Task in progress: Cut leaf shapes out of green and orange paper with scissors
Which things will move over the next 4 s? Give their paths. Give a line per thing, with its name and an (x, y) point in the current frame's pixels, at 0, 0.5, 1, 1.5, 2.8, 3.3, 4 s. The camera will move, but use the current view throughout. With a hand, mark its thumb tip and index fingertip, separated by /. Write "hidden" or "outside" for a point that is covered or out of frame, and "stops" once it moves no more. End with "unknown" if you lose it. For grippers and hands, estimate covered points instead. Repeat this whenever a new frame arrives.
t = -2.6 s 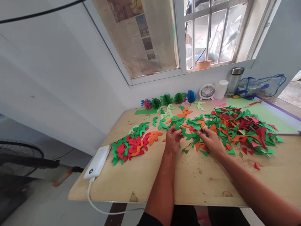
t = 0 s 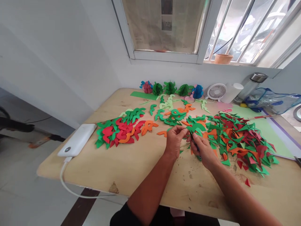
right hand: (193, 134)/(190, 143) (192, 134)/(190, 144) (191, 134)/(190, 144) (191, 134)/(191, 144) (200, 131)/(199, 141) (200, 131)/(195, 137) (193, 135)/(191, 143)

